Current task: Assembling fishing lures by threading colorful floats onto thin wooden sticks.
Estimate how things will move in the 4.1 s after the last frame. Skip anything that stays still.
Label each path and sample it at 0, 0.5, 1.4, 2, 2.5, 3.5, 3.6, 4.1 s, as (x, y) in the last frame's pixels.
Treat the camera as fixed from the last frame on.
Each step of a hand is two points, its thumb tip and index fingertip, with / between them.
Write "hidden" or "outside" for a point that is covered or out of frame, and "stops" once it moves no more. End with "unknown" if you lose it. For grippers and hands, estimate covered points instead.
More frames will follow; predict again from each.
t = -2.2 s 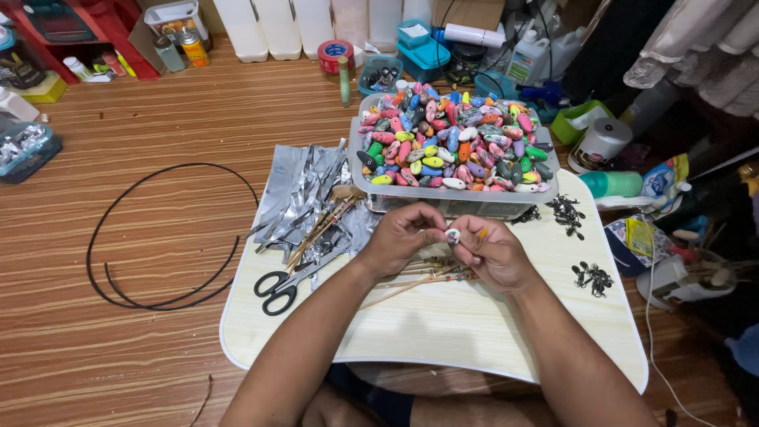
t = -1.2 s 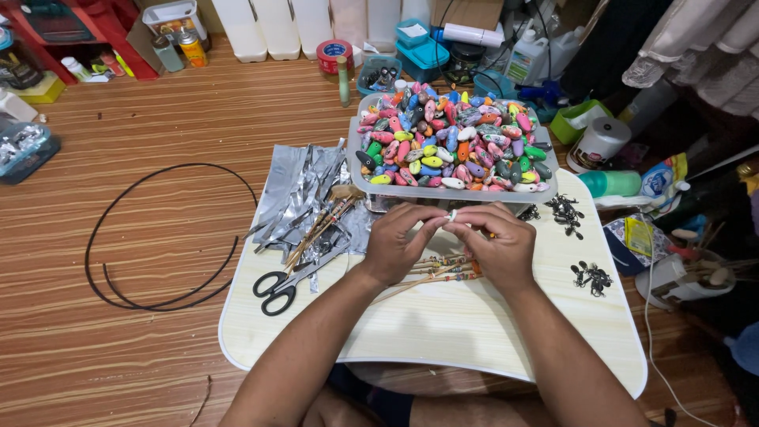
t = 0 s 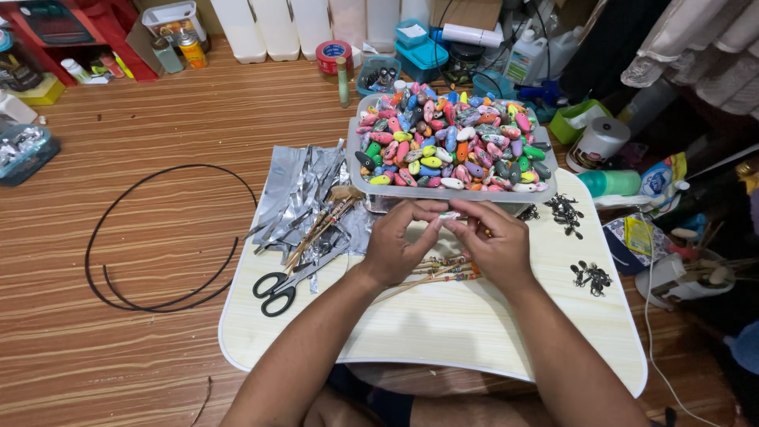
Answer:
left hand: (443, 221)/(437, 219) (449, 222)/(449, 207) (442, 219)/(443, 206) stops
right hand: (446, 223)/(451, 204) (451, 219)/(451, 206) (453, 218)/(453, 211) (457, 216)/(452, 214) (462, 216)/(458, 213) (460, 213)/(460, 198) (459, 212)/(458, 206) (464, 206)/(459, 200)

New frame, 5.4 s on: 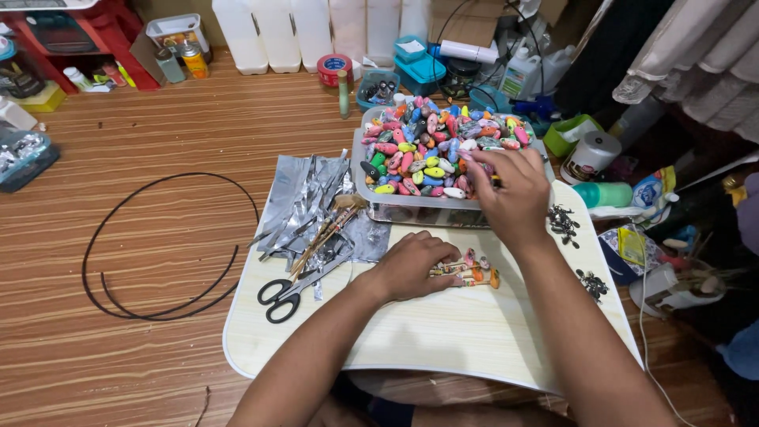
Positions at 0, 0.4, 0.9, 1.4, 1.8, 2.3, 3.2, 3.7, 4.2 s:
pink oval float: (470, 257) (470, 257) (470, 257) (467, 258) (465, 260) (468, 252) (487, 214) (516, 190) (485, 214)
blue-tipped wooden stick: hidden hidden hidden hidden (426, 261) (413, 261) (452, 226) (508, 218) (533, 255)
bare wooden stick: hidden hidden (341, 286) (358, 252) (350, 222) (332, 186) hidden hidden hidden
thin yellow tool: (497, 181) (477, 191) (519, 230) (490, 247) (483, 250) (482, 243) (517, 232) (541, 225) (526, 223)
left hand: (458, 282)/(458, 261) (455, 280)/(454, 263) (443, 250)/(442, 247) (436, 247)/(438, 244) (414, 229)/(417, 223) (346, 200)/(343, 188) (442, 235)/(448, 225) (474, 317)/(469, 241) (469, 276)/(462, 237)
right hand: (466, 161)/(470, 155) (458, 172)/(457, 164) (488, 211)/(486, 204) (472, 254)/(463, 245) (467, 261)/(461, 256) (463, 262)/(464, 250) (480, 220)/(488, 200) (514, 205)/(514, 183) (499, 211)/(487, 204)

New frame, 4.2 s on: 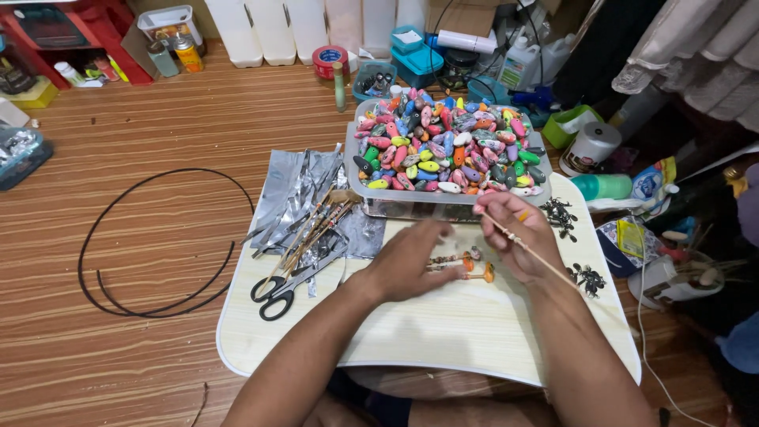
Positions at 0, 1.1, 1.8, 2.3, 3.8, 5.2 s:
pink oval float: (480, 208) (442, 221) (437, 220) (436, 216) (447, 227) (444, 223)
blue-tipped wooden stick: (528, 249) (499, 143) (483, 208) (499, 216) (484, 280) (535, 245)
wooden stick with light orange float: (457, 276) (436, 275) stops
thin yellow tool: (522, 217) (454, 219) (449, 222) (448, 222) (473, 235) (467, 227)
left hand: (463, 270)/(456, 232) (452, 231)/(445, 208) (443, 228)/(446, 211) (440, 223)/(448, 206) (441, 233)/(456, 216) (452, 237)/(452, 213)
right hand: (494, 204)/(482, 198) (459, 225)/(457, 221) (456, 226)/(451, 220) (452, 226)/(449, 221) (453, 236)/(455, 233) (451, 228)/(451, 220)

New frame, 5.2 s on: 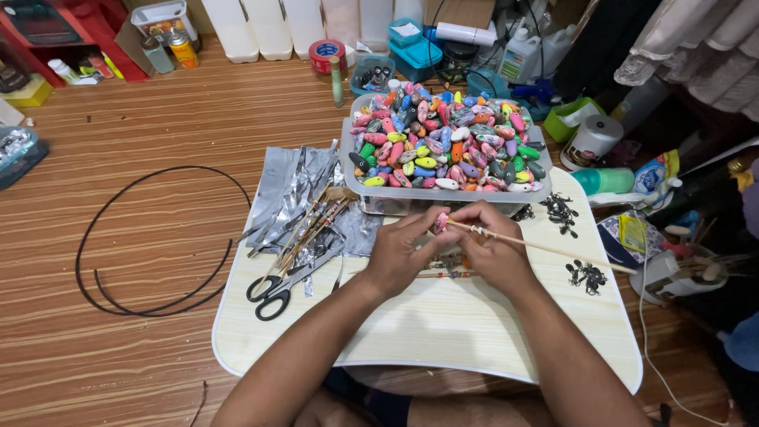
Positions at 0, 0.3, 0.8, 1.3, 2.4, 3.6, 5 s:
pink oval float: (441, 222) (442, 224) (440, 235) (435, 224) (443, 235) (461, 258) (456, 250)
blue-tipped wooden stick: (534, 244) (519, 286) (467, 283) (489, 244) (500, 212) (405, 226) (372, 206)
thin yellow tool: (465, 225) (456, 222) hidden hidden (461, 244) (485, 244) (470, 228)
left hand: (450, 236)/(449, 211) (445, 231)/(449, 214) (447, 240)/(449, 221) (444, 229)/(433, 212) (451, 233)/(434, 230) (452, 271)/(453, 261) (459, 259)/(462, 239)
right hand: (449, 227)/(449, 218) (451, 225)/(456, 215) (452, 222)/(445, 224) (436, 237)/(439, 209) (435, 235)/(454, 245) (457, 273)/(461, 254) (462, 247)/(457, 243)

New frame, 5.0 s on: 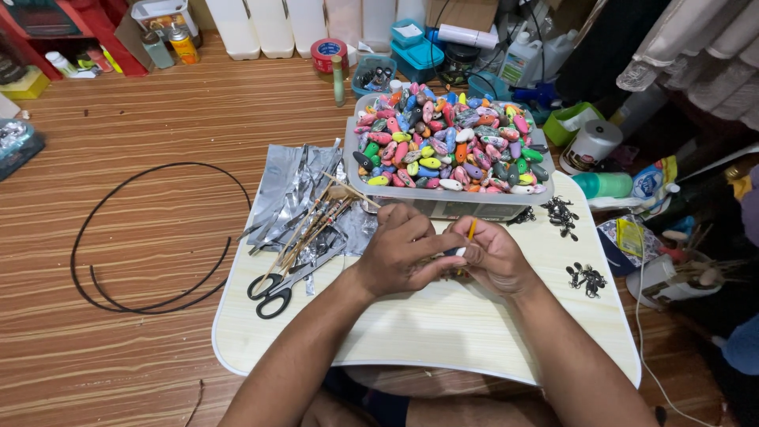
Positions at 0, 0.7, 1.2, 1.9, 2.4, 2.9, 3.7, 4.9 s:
pink oval float: (459, 251) (455, 232) (455, 220) (472, 207) (465, 210) (446, 225) (448, 237) (449, 221)
blue-tipped wooden stick: (377, 206) (361, 207) (352, 221) (329, 186) (302, 236) stops
thin yellow tool: (472, 230) (480, 221) (484, 232) (496, 220) (490, 223) (478, 244) (475, 233) (492, 236)
left hand: (462, 261)/(465, 241) (456, 240)/(454, 222) (448, 227)/(453, 209) (341, 180)/(321, 181) (417, 206)/(399, 214) (452, 237)/(442, 220) (447, 240)/(439, 219) (442, 224)/(445, 217)
right hand: (464, 249)/(459, 245) (457, 228)/(456, 222) (457, 216)/(459, 212) (475, 204)/(479, 204) (467, 210)/(471, 207) (450, 223)/(449, 218) (459, 235)/(449, 238) (446, 235)/(450, 223)

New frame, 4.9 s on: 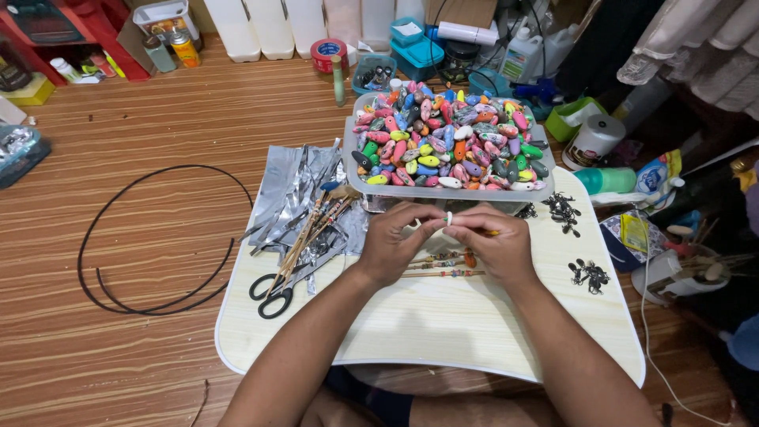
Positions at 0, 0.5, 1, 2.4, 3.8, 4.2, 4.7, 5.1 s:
right hand: (446, 232)/(450, 220) (441, 230)/(446, 212) (450, 224)/(455, 216) (450, 226)/(457, 217) (458, 222)/(456, 220) (452, 224)/(455, 223) (459, 225)/(456, 228) (452, 222)/(455, 211)

